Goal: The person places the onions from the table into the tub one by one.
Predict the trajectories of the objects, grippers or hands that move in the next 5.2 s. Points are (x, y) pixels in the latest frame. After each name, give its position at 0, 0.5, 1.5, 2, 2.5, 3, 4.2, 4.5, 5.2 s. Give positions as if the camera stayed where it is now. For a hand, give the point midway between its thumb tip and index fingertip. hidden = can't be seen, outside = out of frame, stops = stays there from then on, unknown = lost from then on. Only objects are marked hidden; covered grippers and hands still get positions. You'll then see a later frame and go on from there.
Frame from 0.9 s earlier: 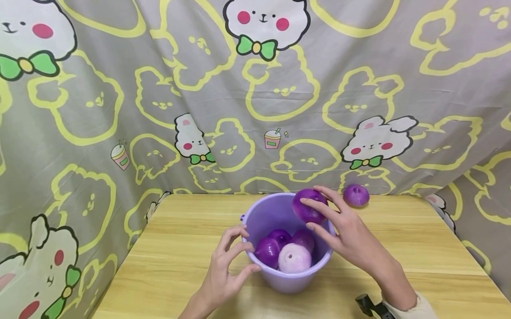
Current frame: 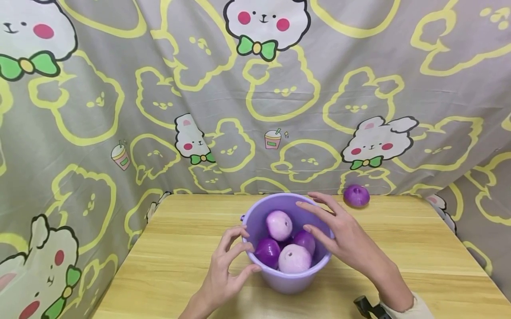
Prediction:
right hand: (303, 219) (307, 215) (333, 199) (342, 196) (345, 193) (350, 193) (354, 195) stops

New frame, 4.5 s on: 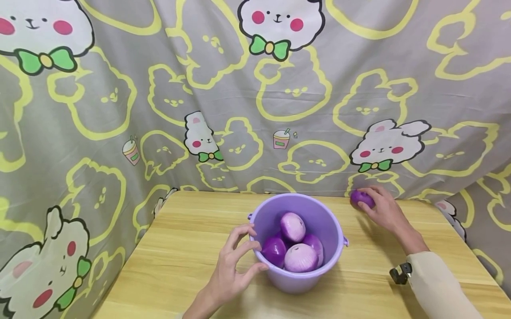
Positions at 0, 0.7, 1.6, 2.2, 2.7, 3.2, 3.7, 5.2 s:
purple onion: (363, 199) (363, 199) (363, 199) (361, 199) (362, 199) (363, 198) (364, 198) (370, 192)

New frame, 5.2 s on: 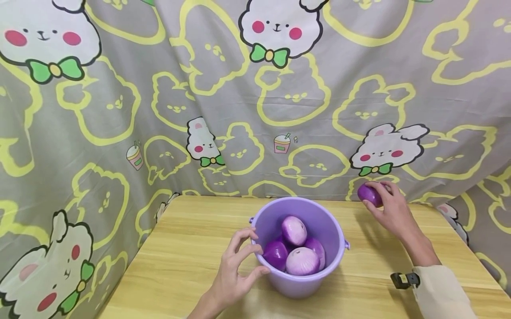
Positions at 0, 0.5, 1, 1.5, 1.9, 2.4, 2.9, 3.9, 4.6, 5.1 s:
purple onion: (370, 194) (370, 192) (373, 189) (377, 186) (379, 183) (381, 181) (384, 181) (380, 184) (365, 190) (356, 193)
right hand: (369, 194) (369, 192) (372, 190) (375, 187) (377, 186) (380, 185) (381, 186) (380, 191) (364, 197) (357, 201)

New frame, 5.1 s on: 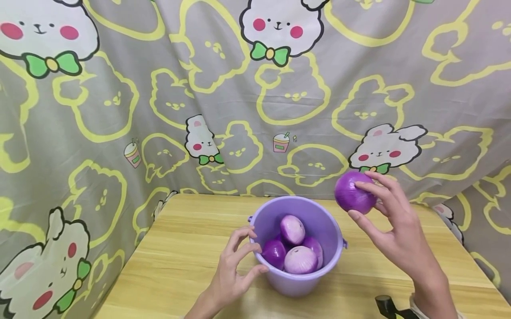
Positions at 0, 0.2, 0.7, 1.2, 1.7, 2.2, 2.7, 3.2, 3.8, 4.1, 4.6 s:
purple onion: (356, 192) (351, 195) (340, 202) (326, 209) (315, 214) (306, 220) (300, 226) (297, 230) (281, 252) stops
right hand: (356, 201) (354, 205) (341, 211) (326, 218) (314, 224) (305, 230) (299, 236) (294, 240) (293, 242) (298, 241) (308, 233)

